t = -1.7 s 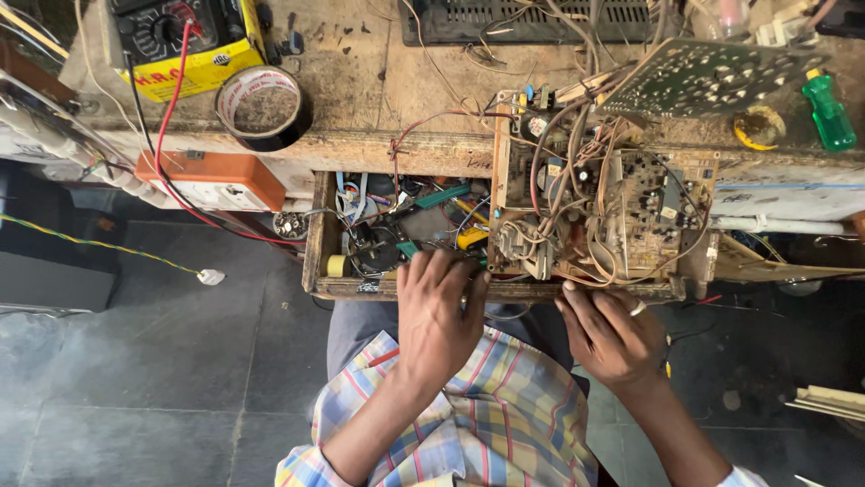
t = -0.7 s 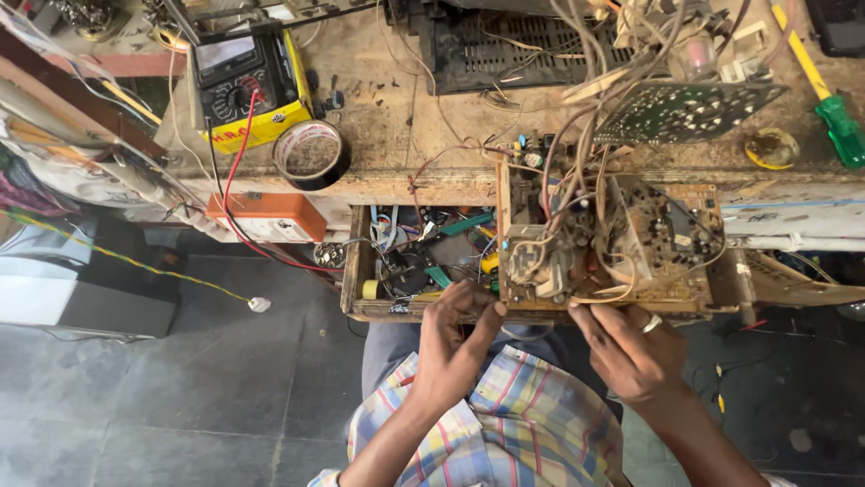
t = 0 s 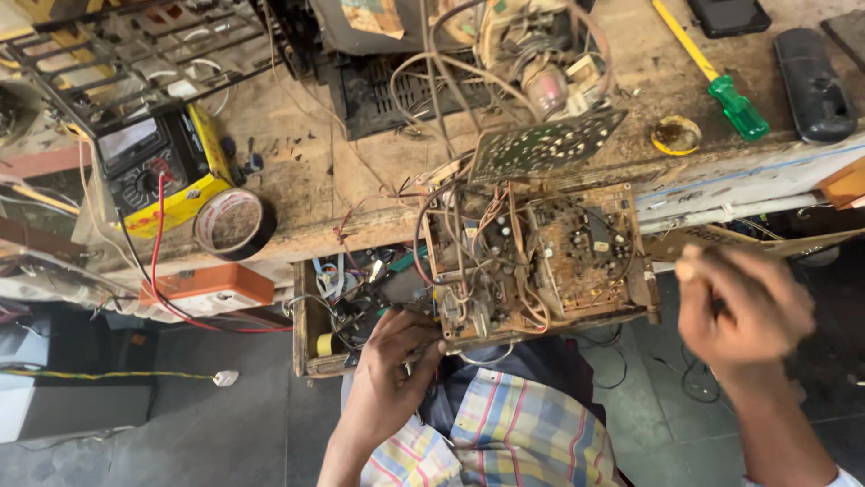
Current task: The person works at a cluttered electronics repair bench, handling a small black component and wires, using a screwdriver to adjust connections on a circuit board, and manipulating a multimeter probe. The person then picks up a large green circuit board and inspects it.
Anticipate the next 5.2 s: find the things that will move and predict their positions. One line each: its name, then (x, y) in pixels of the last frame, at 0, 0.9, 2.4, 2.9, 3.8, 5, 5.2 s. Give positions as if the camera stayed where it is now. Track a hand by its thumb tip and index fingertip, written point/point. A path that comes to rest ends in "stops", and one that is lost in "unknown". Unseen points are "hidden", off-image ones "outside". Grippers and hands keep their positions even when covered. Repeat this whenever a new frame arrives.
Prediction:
left hand: (440, 346)/(438, 342) (424, 325)/(430, 314) (420, 324)/(428, 311) (419, 324)/(427, 311) (419, 327)/(424, 313) (422, 300)/(415, 251) (424, 294)/(416, 244)
right hand: (689, 271)/(692, 261) (574, 156)/(557, 140) (576, 220)/(561, 184) (572, 222)/(567, 199) (708, 201)/(706, 215) (656, 234)/(656, 220) (650, 229)/(653, 216)

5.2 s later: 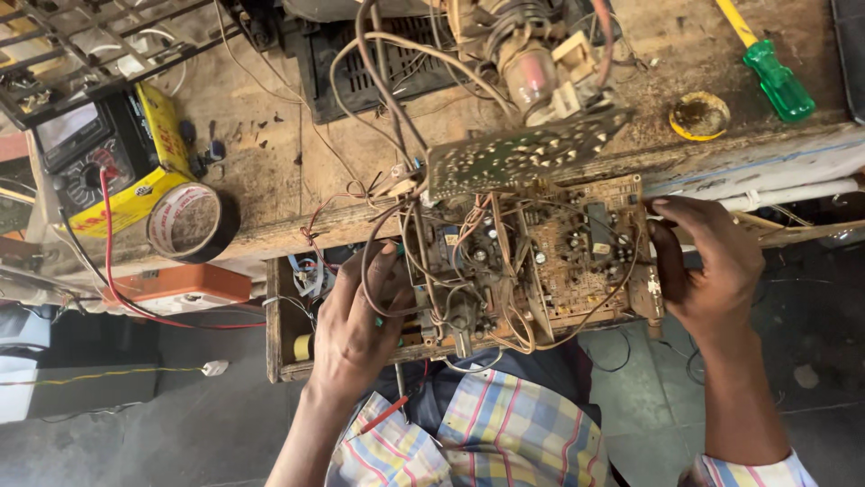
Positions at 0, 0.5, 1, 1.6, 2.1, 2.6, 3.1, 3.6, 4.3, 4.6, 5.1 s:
large green and brown circuit board: (530, 265) (529, 270) (535, 266) (531, 262) (557, 264) (534, 327) (457, 299) (467, 245) (458, 255) (464, 267) (475, 247)
left hand: (403, 294)/(388, 245) (405, 294)/(396, 249) (409, 295)/(404, 254) (406, 295)/(409, 253) (379, 316)/(403, 275) (315, 409)/(325, 327) (276, 313)/(318, 242) (336, 207)/(369, 177) (315, 199)/(348, 170) (328, 216)/(358, 181) (365, 179)/(384, 166)
right hand: (657, 219)/(660, 206) (662, 219)/(662, 200) (671, 219)/(671, 197) (665, 218)/(662, 196) (720, 219)/(711, 196) (734, 271)/(735, 245) (596, 331)/(600, 313) (580, 330)/(580, 323) (570, 337)/(564, 325) (563, 310)/(566, 296) (569, 347)/(567, 329)

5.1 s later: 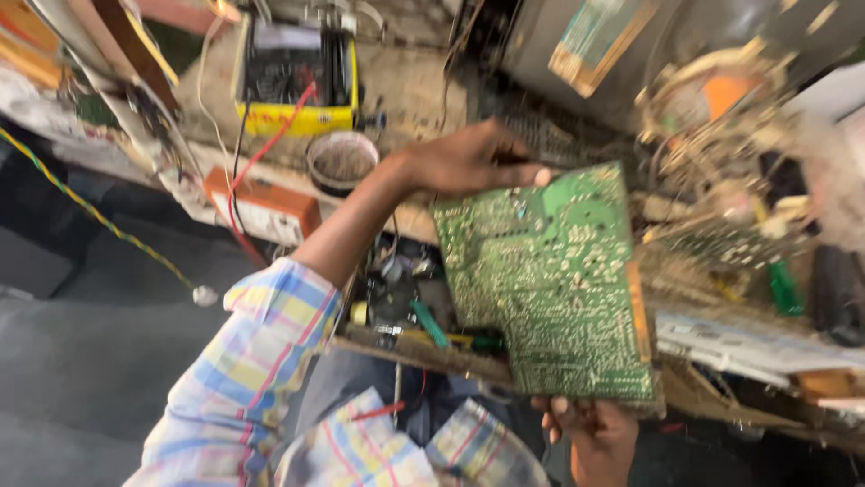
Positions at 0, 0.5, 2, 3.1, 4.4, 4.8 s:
large green and brown circuit board: (557, 281) (532, 281) (503, 251) (523, 245) stops
red and black multimeter probe leads: (246, 243) (246, 243) (246, 243) (265, 246) (293, 344) (324, 345)
left hand: (544, 185)/(530, 185) (558, 183)/(534, 184) (405, 317)/(413, 298) (280, 243)/(263, 234) (304, 363)/(327, 387) (315, 360)/(346, 396)
right hand: (560, 403)/(558, 388) (549, 397)/(545, 386) (538, 369)/(541, 362) (489, 422)/(490, 413) (376, 420)/(374, 390) (380, 449)/(397, 419)

